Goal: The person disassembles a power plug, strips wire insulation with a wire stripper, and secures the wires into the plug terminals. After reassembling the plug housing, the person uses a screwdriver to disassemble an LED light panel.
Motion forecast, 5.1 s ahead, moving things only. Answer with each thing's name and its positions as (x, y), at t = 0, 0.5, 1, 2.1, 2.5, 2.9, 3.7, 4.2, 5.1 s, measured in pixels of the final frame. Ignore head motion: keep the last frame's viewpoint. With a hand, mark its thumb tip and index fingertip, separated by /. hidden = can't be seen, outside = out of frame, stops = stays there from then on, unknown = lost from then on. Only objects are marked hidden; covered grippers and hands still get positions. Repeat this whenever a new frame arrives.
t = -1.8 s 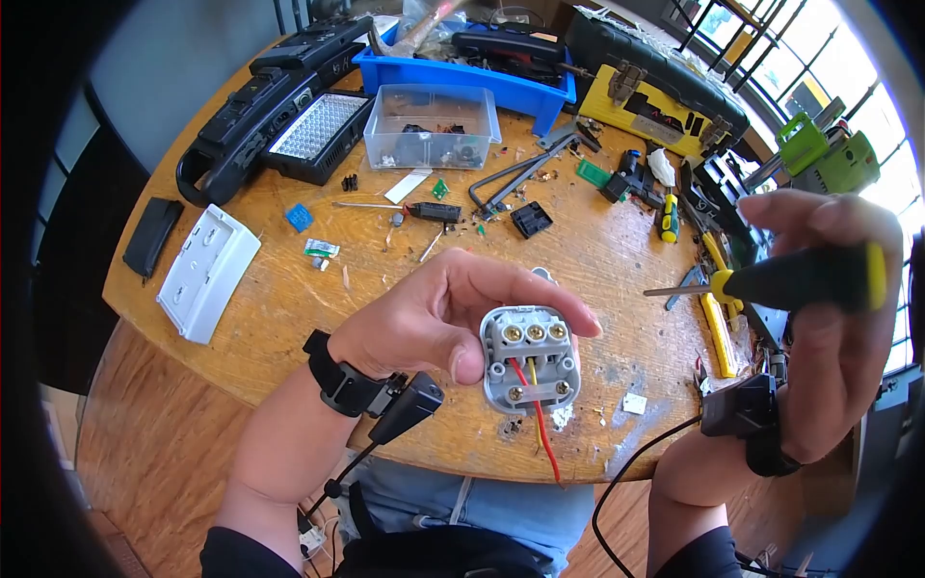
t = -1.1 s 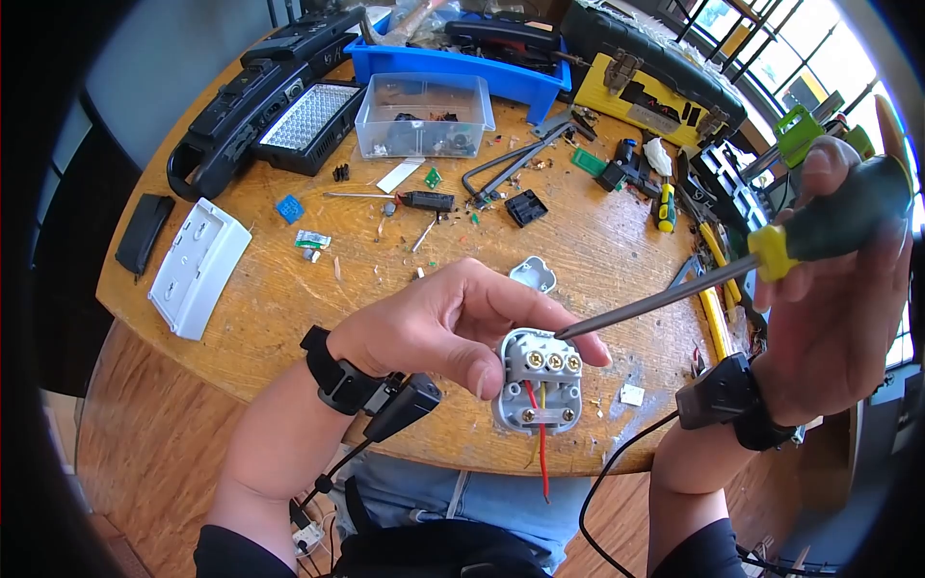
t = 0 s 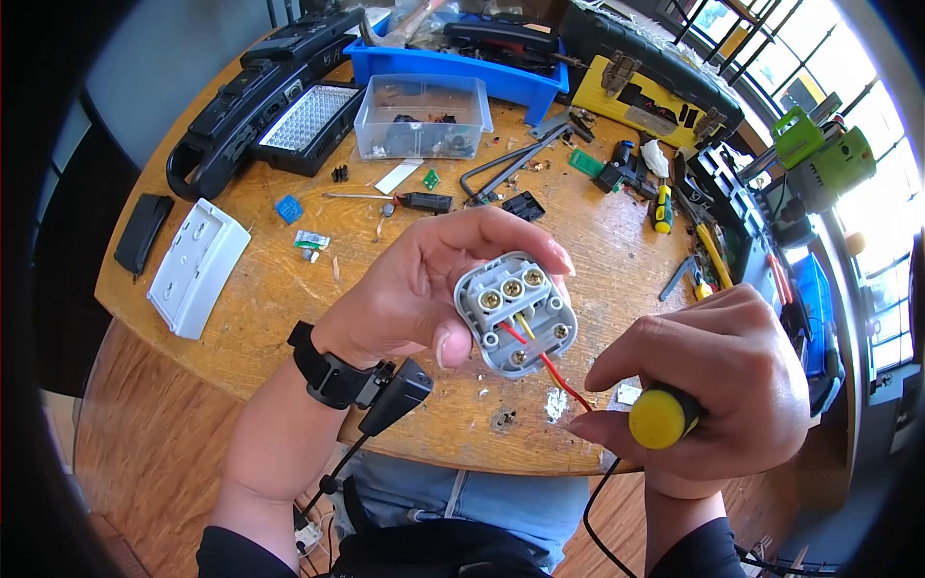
grey open power plug with red and yellow wires: (516, 314) (519, 317) hidden (521, 319) (520, 320) (520, 332) (524, 354) (508, 321) (464, 311)
large green and yellow screwdriver: (666, 410) (656, 437) (652, 443) (702, 412) (720, 399) (748, 311) (813, 323) (776, 268) (631, 374)
right hand: (594, 425)/(622, 384) (599, 419)/(620, 409) (597, 422)/(620, 416) unknown

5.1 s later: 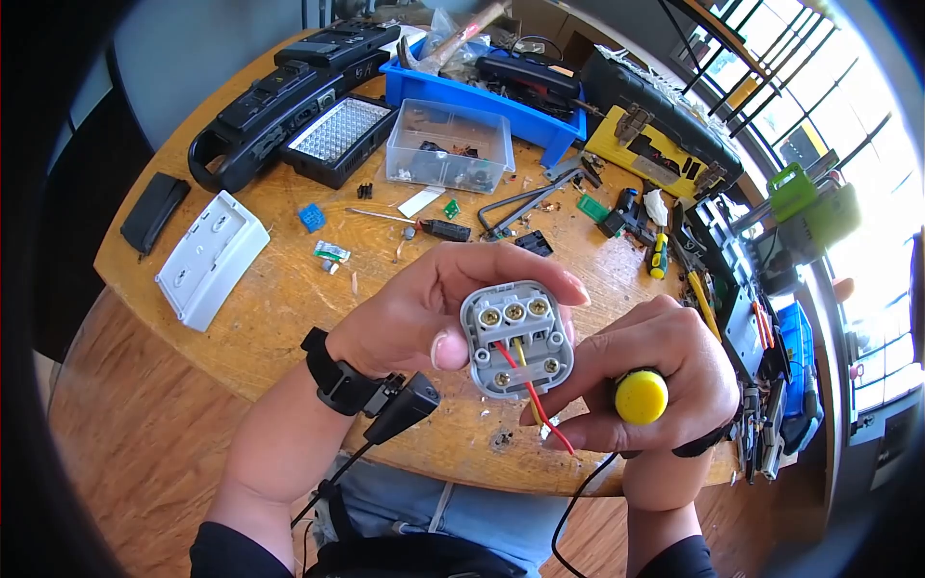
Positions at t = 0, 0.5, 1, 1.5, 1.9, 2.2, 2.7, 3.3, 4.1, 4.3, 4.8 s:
grey open power plug with red and yellow wires: (516, 338) (519, 337) (517, 326) (517, 329) (517, 330) (517, 330) (517, 331) (529, 355) (560, 414) (558, 418) (559, 423)
large green and yellow screwdriver: (637, 394) (637, 390) (634, 377) (638, 378) (638, 378) (639, 378) (638, 378) (744, 341) (744, 357) (740, 356) (730, 365)
left hand: (442, 376)/(573, 278) (453, 375)/(574, 280) (448, 373)/(569, 266) (451, 348)/(564, 273) unknown
right hand: (567, 446)/(552, 421) (565, 437)/(555, 411) (561, 432)/(551, 400) (557, 434)/(557, 405) (554, 438)/(552, 401) (554, 436)/(552, 399) (568, 433)/(558, 402) (767, 398)/(737, 292) (853, 295)/(770, 177) (851, 296)/(765, 178) (839, 280)/(743, 170)

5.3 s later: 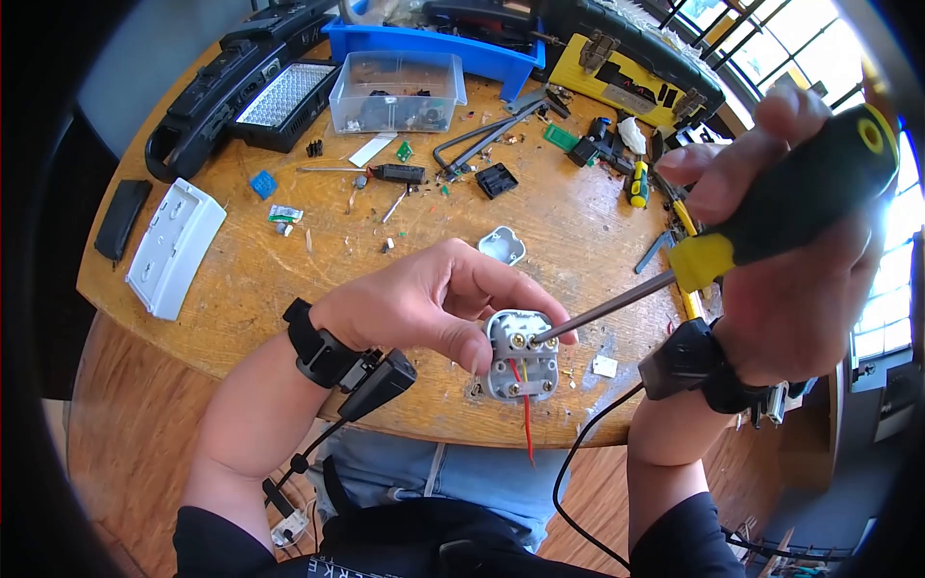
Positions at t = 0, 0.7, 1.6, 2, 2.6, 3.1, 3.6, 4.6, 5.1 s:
grey open power plug with red and yellow wires: (520, 357) (526, 350) (538, 351) (533, 347) (534, 348) (533, 343) (538, 359) (523, 353) (520, 354)
large green and yellow screwdriver: (699, 262) (677, 255) (653, 257) (650, 248) (651, 234) (663, 243) (642, 260) (688, 226) (697, 225)
left hand: (479, 398)/(557, 326) (496, 368)/(565, 311) (518, 358)/(561, 321) (493, 353)/(563, 307) (512, 342)/(558, 315) (509, 343)/(558, 312) (521, 371)/(563, 323) (488, 354)/(553, 329) (483, 357)/(555, 327)

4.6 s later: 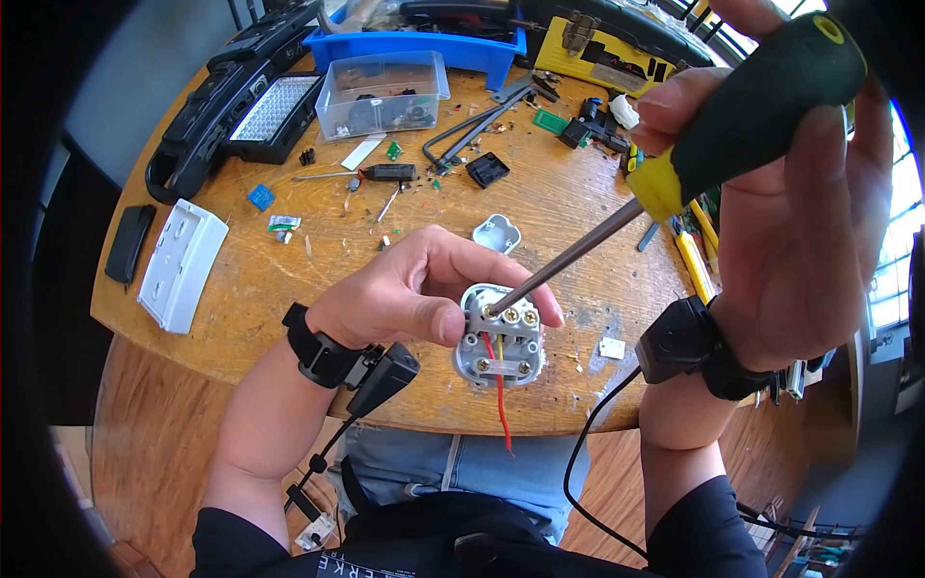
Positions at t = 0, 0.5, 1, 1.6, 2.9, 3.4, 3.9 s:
large green and yellow screwdriver: (658, 188) (667, 185) (674, 207) (680, 189) (662, 180) (659, 195) (648, 212)
left hand: (449, 335)/(538, 311) (443, 338)/(541, 309) (461, 326)/(532, 307) (442, 315)/(541, 294) (460, 318)/(544, 304) (470, 330)/(540, 307) (490, 331)/(551, 304)

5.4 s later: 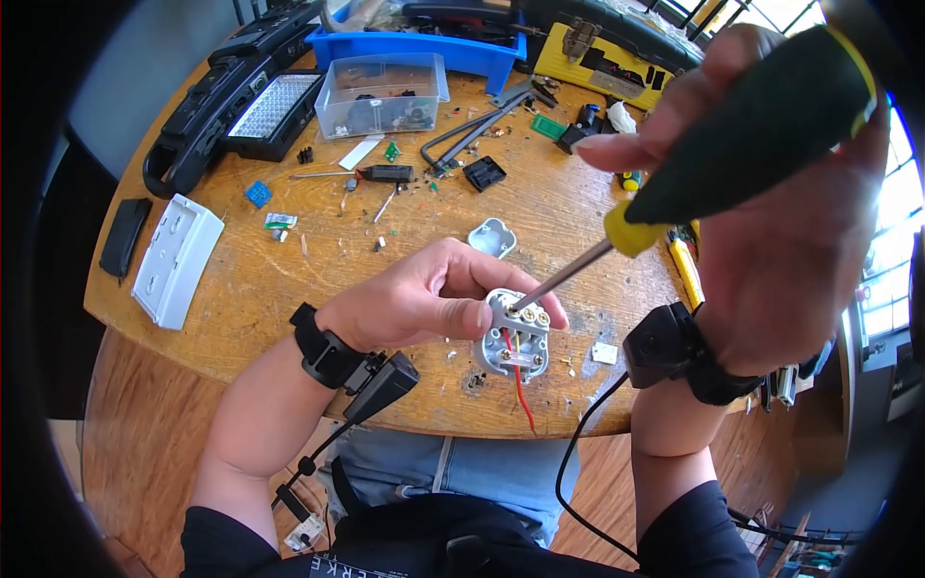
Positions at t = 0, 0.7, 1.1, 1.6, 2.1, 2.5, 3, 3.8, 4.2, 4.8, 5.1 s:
grey open power plug with red and yellow wires: hidden (511, 335) (510, 335) (507, 332) (506, 332) (496, 332) (503, 337) (427, 241) (426, 245) (439, 251) (444, 254)
large green and yellow screwdriver: (636, 227) (641, 221) (634, 215) (629, 207) (635, 203) (662, 180) (683, 178) (718, 275) (625, 342) (610, 363) (604, 372)
right hand: (858, 100)/(742, 1) (847, 178)/(777, 43) (835, 97)/(738, 1) (865, 149)/(777, 7) unknown

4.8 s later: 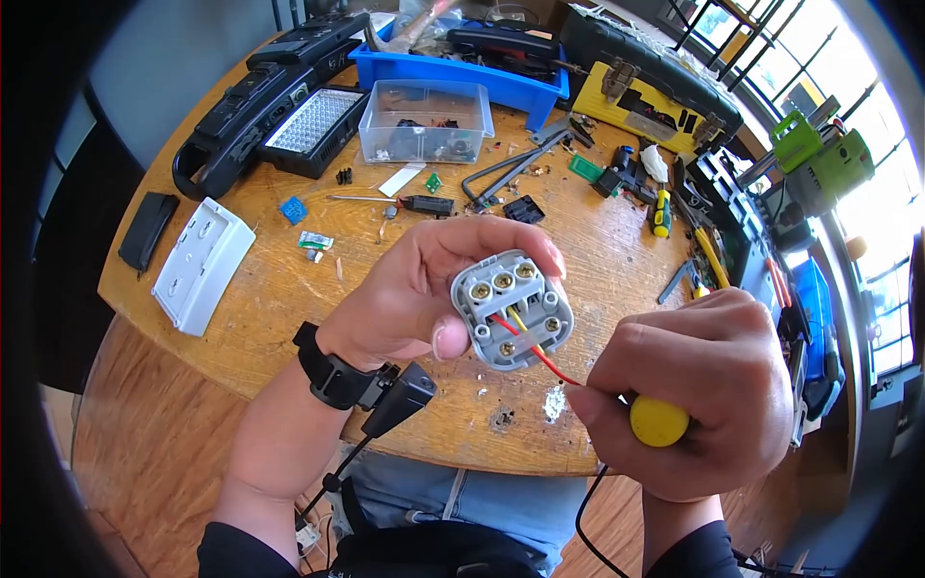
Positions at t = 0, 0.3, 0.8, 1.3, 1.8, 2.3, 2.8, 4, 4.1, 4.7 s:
grey open power plug with red and yellow wires: (512, 309) (516, 312) (519, 315) (516, 340) (513, 395) (515, 391) (519, 376) (522, 376) (522, 371) (539, 387)
large green and yellow screwdriver: (658, 419) (652, 427) (648, 430) (720, 323) (781, 286) (745, 313) (770, 293) (734, 293) (730, 294) (730, 322)
left hand: (425, 385)/(554, 249) (452, 369)/(549, 254) (462, 379)/(549, 247) (456, 363)/(571, 293) (468, 412)/(569, 379) (496, 396)/(569, 360) (476, 382)/(569, 342) (480, 359)/(573, 362) (482, 349)/(573, 359) (532, 390)/(574, 371)
right hand: (596, 394)/(623, 402) (588, 403)/(624, 412) (571, 447)/(613, 417) (747, 424)/(752, 294) unknown

